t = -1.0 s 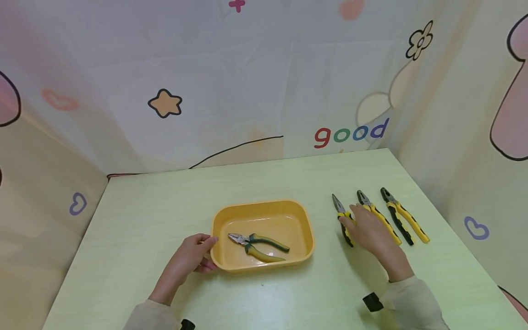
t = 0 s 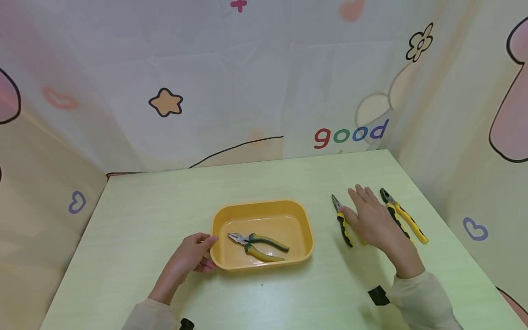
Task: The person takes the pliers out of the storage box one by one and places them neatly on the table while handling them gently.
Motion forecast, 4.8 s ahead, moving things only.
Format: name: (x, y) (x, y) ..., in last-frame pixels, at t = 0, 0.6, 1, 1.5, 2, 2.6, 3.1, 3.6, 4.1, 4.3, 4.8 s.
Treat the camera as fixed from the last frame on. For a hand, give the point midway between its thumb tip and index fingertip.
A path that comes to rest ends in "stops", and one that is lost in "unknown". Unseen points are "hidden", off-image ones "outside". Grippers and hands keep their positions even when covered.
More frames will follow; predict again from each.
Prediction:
right hand: (341, 197) (345, 183) (345, 178) (343, 174) (335, 176) (315, 183) (298, 190) (286, 198) (269, 206) (265, 209) (261, 223)

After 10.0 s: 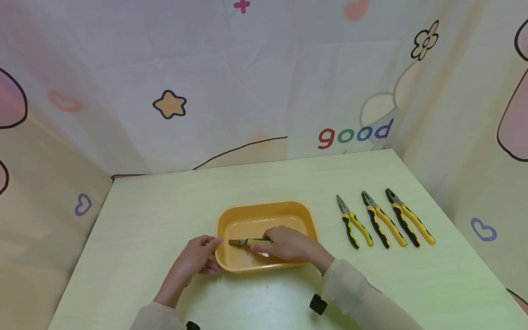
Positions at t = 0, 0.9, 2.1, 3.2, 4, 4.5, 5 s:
green and yellow combination pliers: (258, 243) (262, 245) (269, 232) (273, 220) (280, 203) (287, 193) (296, 185)
right hand: (263, 244) (268, 245) (276, 233) (283, 224) (291, 212) (297, 201) (305, 195)

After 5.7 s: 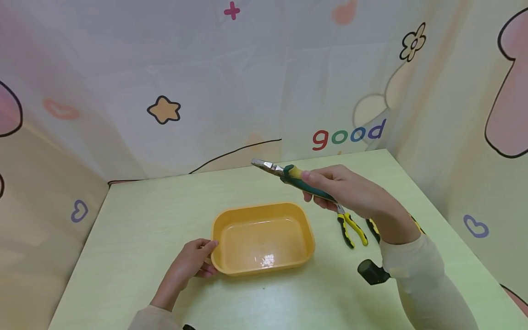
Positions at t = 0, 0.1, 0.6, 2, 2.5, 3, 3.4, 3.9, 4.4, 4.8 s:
green and yellow combination pliers: (297, 178) (297, 178) (301, 178) (301, 183) (308, 182) (317, 181) (326, 181) (333, 181) (341, 181) (348, 183)
right hand: (304, 187) (305, 187) (302, 184) (302, 189) (309, 186) (318, 184) (326, 184) (333, 184) (339, 185) (346, 186)

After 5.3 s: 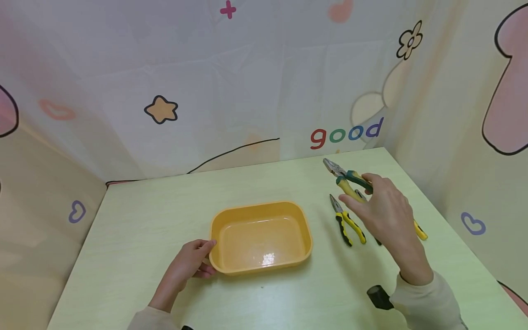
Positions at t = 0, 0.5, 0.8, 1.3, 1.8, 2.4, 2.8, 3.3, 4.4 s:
green and yellow combination pliers: (351, 182) (347, 185) (343, 189) (341, 194) (339, 199) (336, 203) (334, 205) (332, 208) (329, 213)
right hand: (349, 185) (345, 188) (341, 190) (339, 195) (337, 199) (333, 202) (332, 205) (330, 208) (329, 213)

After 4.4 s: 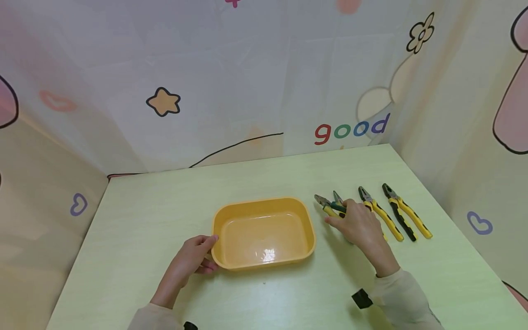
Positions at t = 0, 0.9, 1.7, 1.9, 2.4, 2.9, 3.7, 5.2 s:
green and yellow combination pliers: (333, 210) (329, 212) (325, 212) (324, 212) (323, 213) (320, 215) stops
right hand: (333, 211) (329, 215) (323, 217) (323, 216) (323, 215) (324, 214) (327, 214) (321, 226)

